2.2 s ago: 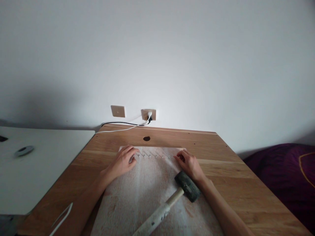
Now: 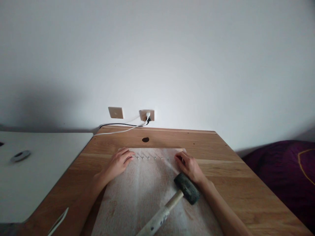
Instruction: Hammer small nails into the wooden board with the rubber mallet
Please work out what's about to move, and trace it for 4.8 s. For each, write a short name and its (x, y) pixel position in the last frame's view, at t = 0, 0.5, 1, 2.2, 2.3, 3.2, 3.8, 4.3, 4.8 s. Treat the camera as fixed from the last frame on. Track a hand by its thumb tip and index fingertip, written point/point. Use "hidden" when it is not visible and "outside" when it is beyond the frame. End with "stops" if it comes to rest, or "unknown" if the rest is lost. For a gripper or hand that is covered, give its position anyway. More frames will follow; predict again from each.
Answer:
small metal nail: (137, 157) (137, 158) (141, 165) (139, 170) (139, 171) (139, 171) (139, 173) stops
left hand: (132, 157)/(135, 157) (137, 159)/(133, 162) (140, 164)/(139, 167) (138, 167)/(141, 169) (138, 163)/(141, 164) (141, 166)/(140, 168) stops
right hand: (176, 157)/(175, 160) (173, 160)/(175, 166) (172, 161)/(174, 166) (140, 189)/(140, 195) (140, 188)/(139, 193) (142, 188)/(141, 191) (140, 188)/(137, 190) (145, 182)/(144, 187) (144, 183)/(144, 187)

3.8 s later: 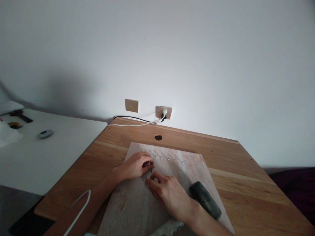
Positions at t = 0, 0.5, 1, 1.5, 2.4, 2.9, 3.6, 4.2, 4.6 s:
left hand: (153, 166)/(152, 168) (152, 166)/(152, 168) (152, 166)/(151, 167) (152, 166)/(152, 168) (149, 156)/(152, 156) (150, 155)/(152, 157) stops
right hand: (152, 187)/(149, 189) (157, 182)/(155, 187) (155, 182)/(155, 187) (155, 182)/(155, 187) (148, 203)/(157, 213) (148, 203)/(157, 213) (147, 202)/(155, 213) (147, 202)/(155, 211) (147, 201)/(155, 210)

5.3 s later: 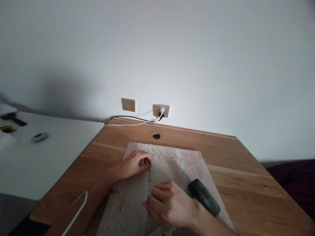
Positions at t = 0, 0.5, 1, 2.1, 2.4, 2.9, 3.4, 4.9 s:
small metal nail: (153, 155) (153, 155) (153, 155) (153, 155) (153, 155) hidden hidden (148, 151)
small metal nail: (159, 156) (159, 156) (159, 157) (157, 164) (153, 168) stops
left hand: (151, 165)/(150, 166) (142, 173)/(146, 171) (140, 170)/(142, 171) (141, 169)/(146, 171) (141, 168)/(147, 170) (142, 168)/(147, 171) (142, 168)/(147, 168) (146, 154)/(149, 151)
right hand: (145, 201)/(154, 209) (145, 199)/(152, 206) (161, 158)/(163, 157) (160, 167)/(157, 169) (156, 169)/(153, 173) (154, 166)/(152, 169) (154, 155)/(154, 155) (168, 151)/(163, 150)

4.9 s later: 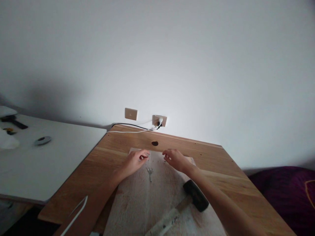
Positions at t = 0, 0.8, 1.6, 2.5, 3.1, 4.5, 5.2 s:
small metal nail: (149, 156) (145, 162) (147, 168) (148, 171) (149, 172) hidden hidden
small metal nail: (165, 161) (163, 159) (159, 169) (153, 171) (153, 172) hidden hidden
left hand: (148, 158)/(150, 156) (142, 166)/(144, 166) (144, 172)/(147, 169) (144, 173)/(148, 174) (145, 174)/(148, 175) (144, 181)/(145, 184) (149, 193)/(149, 193)
right hand: (166, 157)/(161, 156) (167, 160)/(163, 164) (162, 171)/(158, 173) (158, 172)/(154, 175) (157, 172)/(154, 174) (151, 190)/(148, 190) (178, 160)/(180, 163)

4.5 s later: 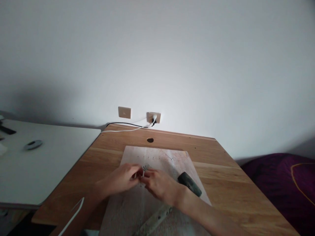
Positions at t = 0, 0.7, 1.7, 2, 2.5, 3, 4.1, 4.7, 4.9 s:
black rubber mallet with pale handle: (174, 201) (174, 201) (174, 201) (174, 201) (174, 201) (174, 201) (174, 201) (182, 211) (191, 208)
small metal nail: (171, 158) (171, 158) (171, 157) (155, 174) (150, 174) (149, 173) (148, 173) hidden hidden
left hand: (138, 177)/(139, 180) (144, 188)/(144, 188) (141, 179)/(144, 183) (141, 178)/(144, 181) (142, 175)/(145, 179) (142, 175)/(145, 178) (134, 183)/(138, 180) (129, 199)/(132, 180) (131, 202)/(134, 183)
right hand: (146, 184)/(143, 185) (172, 154)/(175, 157) (173, 157)/(169, 158) (160, 176)/(155, 179) (152, 176)/(150, 180) (151, 175)/(149, 180) (165, 198)/(161, 195) (171, 231)/(173, 223) (189, 225)/(184, 218)

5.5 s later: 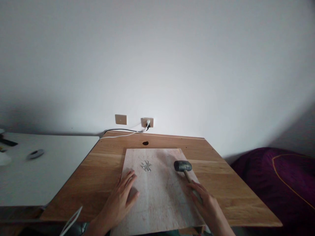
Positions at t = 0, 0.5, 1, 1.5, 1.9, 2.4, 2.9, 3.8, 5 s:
pale wooden board: (156, 187) (156, 187) (155, 186) (130, 182) (107, 181) (107, 182) (107, 182) (145, 184) (154, 187)
black rubber mallet with pale handle: (191, 184) (186, 178) (185, 177) (157, 174) (132, 175) (132, 174) (132, 174) (175, 178) (184, 181)
left hand: (136, 192)/(138, 176) (132, 188)/(134, 175) (132, 187)/(134, 177) (103, 185)/(105, 175) (73, 184)/(72, 173) (71, 182)/(68, 173) (70, 181)/(68, 173) (116, 184)/(117, 175) (143, 175)/(149, 166)
right hand: (191, 191)/(186, 186) (186, 181)/(184, 171) (185, 184)/(183, 172) (155, 181)/(157, 168) (128, 183)/(133, 169) (130, 183)/(134, 170) (130, 183)/(134, 170) (177, 190)/(176, 177) (185, 190)/(185, 185)

